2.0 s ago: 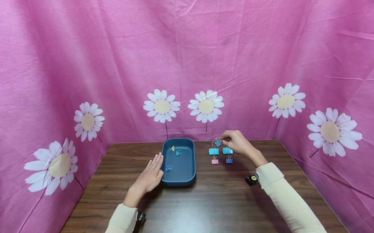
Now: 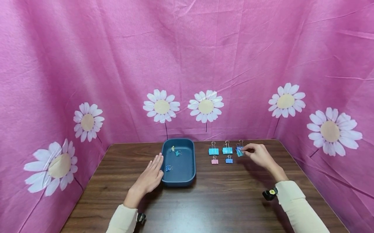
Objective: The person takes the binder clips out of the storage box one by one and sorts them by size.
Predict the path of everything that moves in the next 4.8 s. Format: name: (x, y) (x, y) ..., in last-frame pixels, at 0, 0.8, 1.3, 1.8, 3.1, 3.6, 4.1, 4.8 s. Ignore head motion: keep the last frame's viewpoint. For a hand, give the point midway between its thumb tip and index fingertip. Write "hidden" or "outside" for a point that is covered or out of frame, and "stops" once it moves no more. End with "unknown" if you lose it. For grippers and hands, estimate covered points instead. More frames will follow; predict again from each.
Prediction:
right hand: (248, 152) (251, 158) (251, 158) (252, 159) (208, 140) (195, 140) (186, 143) (179, 146)

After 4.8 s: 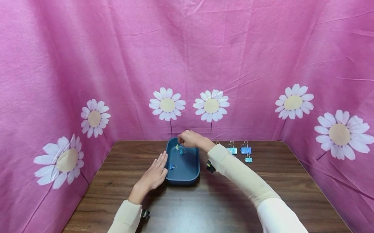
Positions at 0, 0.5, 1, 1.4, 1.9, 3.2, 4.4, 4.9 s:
small yellow binder clip: (177, 147) (177, 147) (177, 147) (179, 155) (178, 155) (179, 150) (182, 147) (188, 146)
right hand: (183, 145) (180, 146) (179, 153) (183, 158) (182, 155) (181, 150) (186, 146) (192, 145)

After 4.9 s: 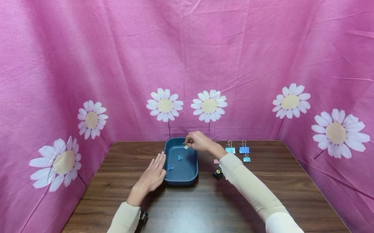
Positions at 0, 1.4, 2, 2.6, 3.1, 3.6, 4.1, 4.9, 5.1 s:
small yellow binder clip: (186, 147) (200, 149) (207, 151) (213, 153) (216, 157) (218, 163) (219, 168) (219, 172) (218, 172)
right hand: (190, 146) (205, 147) (212, 150) (219, 153) (223, 158) (226, 165) (226, 169) (227, 172) (226, 173)

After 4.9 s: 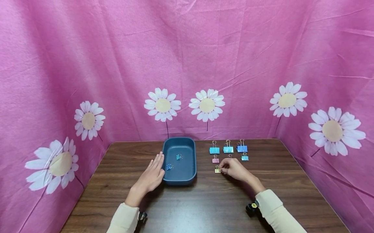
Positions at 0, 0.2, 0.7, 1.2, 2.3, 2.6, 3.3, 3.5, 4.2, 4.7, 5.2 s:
right hand: (225, 171) (224, 172) (225, 172) (226, 172) (210, 153) (200, 149) (180, 153) (175, 156) (172, 165) (173, 171) (176, 167)

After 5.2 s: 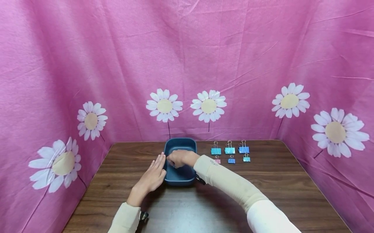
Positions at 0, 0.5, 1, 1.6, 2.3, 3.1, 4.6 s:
small blue binder clip: (171, 165) (173, 162) (176, 159) (179, 158) (182, 156) (188, 155) (212, 155)
right hand: (177, 168) (179, 166) (180, 162) (183, 159) (187, 156) (194, 155) (217, 155)

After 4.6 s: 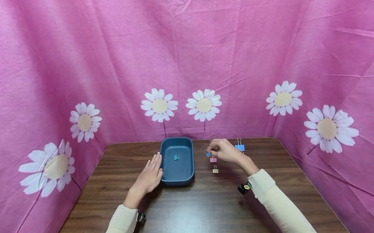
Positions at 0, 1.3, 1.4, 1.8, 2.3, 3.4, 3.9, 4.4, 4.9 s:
small blue binder clip: (208, 154) (226, 160) (228, 161) (230, 164) (230, 168) stops
right hand: (213, 154) (234, 161) (234, 161) (236, 164) (237, 168) (238, 169) (239, 169) (237, 159) (217, 147)

